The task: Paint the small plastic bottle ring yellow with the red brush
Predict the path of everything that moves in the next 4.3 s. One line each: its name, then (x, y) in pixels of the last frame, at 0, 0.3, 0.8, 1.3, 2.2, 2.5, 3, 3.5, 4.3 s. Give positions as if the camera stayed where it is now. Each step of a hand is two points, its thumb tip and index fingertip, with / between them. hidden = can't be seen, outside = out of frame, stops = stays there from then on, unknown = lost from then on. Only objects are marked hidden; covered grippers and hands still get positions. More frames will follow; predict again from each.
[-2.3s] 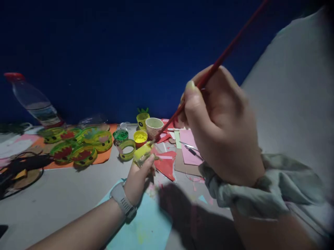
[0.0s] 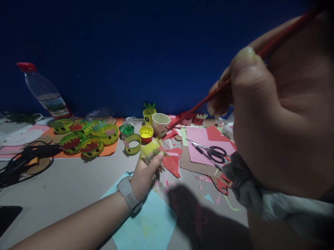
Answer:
red paintbrush: (237, 75) (245, 62) (244, 66) (257, 50) (171, 108) (192, 86) (244, 68) (239, 70) (248, 61)
clear plastic bottle ring, partly yellow: (152, 150) (153, 150) (154, 151) (156, 155) (160, 164) (159, 160) (159, 154) (158, 152) (154, 146)
right hand: (247, 54)/(230, 77) (232, 61)/(218, 83) (233, 60)/(223, 82) (218, 66)/(212, 78) (163, 108)/(164, 114) (177, 91)/(176, 100) (238, 63)/(224, 84) (227, 69)/(220, 84) (236, 60)/(229, 80)

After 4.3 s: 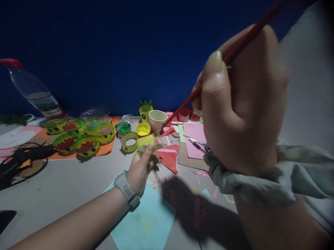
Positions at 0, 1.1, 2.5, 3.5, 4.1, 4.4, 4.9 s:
red paintbrush: (223, 61) (214, 65) (204, 69) (202, 71) (194, 87) (204, 72) (207, 72)
left hand: (153, 142)/(156, 142) (158, 142)/(160, 144) (158, 144)/(159, 141) (161, 147)/(163, 141) (158, 146)/(158, 142) (163, 148)/(164, 143) (158, 143)/(159, 141)
right hand: (213, 60)/(208, 79) (202, 62)/(198, 78) (200, 65)/(188, 76) (195, 72)/(198, 79) (233, 56)/(213, 74) (196, 73)/(199, 79) (199, 70)/(208, 72)

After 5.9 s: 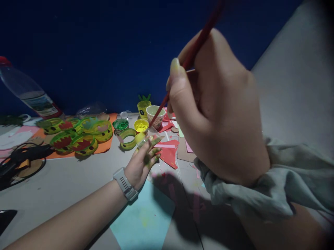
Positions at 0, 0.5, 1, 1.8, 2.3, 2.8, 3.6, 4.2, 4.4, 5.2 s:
red paintbrush: (185, 65) (201, 59) (196, 70) hidden (194, 66) (180, 70) (182, 69) (179, 69) (187, 65) (193, 55)
left hand: (151, 139)/(153, 139) (150, 139)/(152, 139) (147, 139)/(152, 138) (146, 140)/(150, 139) (145, 139)/(149, 136) (148, 139)/(151, 138) (149, 138)/(153, 137) (150, 139)/(153, 137) (152, 139)/(154, 138) (156, 143)/(160, 143)
right hand: (175, 70)/(179, 73) (190, 63)/(185, 66) (189, 80)/(178, 78) unknown

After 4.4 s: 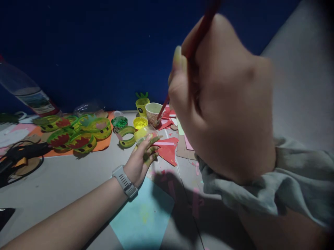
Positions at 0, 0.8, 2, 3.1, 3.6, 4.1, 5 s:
red paintbrush: (188, 57) (195, 46) (201, 52) (191, 79) hidden (193, 74) (178, 86)
clear plastic bottle ring, partly yellow: (146, 136) (147, 142) (146, 144) (148, 138) stops
left hand: (152, 137)/(153, 136) (156, 141)/(159, 141) (151, 145)/(157, 145) (152, 139)/(154, 138) (155, 140)/(156, 140) (153, 139)/(156, 140) (151, 140)/(153, 139)
right hand: (181, 60)/(177, 66) (184, 46)/(179, 68) (176, 64)/(171, 81) (213, 48)/(187, 46) unknown

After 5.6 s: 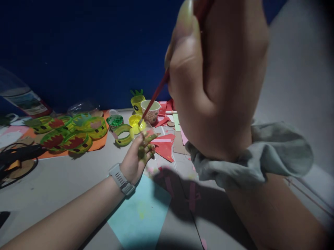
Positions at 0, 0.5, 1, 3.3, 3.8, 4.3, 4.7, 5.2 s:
red paintbrush: hidden (185, 42) (172, 76) hidden hidden (162, 72) (153, 96) (162, 84)
left hand: (144, 134)/(146, 134) (142, 134)/(146, 133) (145, 135)/(149, 136) (130, 130)/(146, 130) (148, 136)/(150, 135) (147, 135)/(151, 135) (150, 136)/(151, 138) (152, 136)/(156, 139)

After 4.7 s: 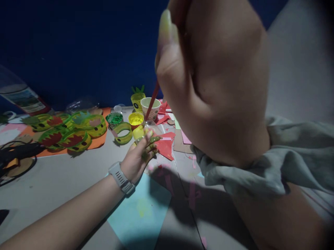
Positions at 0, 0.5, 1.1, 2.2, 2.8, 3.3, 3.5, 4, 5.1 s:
red paintbrush: (158, 86) (166, 74) outside (159, 78) hidden hidden hidden (156, 82) (151, 81)
clear plastic bottle ring, partly yellow: (145, 133) (145, 134) (145, 132) (145, 133) (142, 133) (143, 132) (145, 135) (151, 141) (155, 143)
left hand: (151, 134)/(152, 136) (154, 133)/(157, 136) (152, 131)/(155, 133) (152, 132)/(155, 133) (148, 131)/(152, 134) (150, 131)/(153, 134) (154, 134)/(155, 133) (162, 147)/(163, 141) (162, 147)/(163, 142)

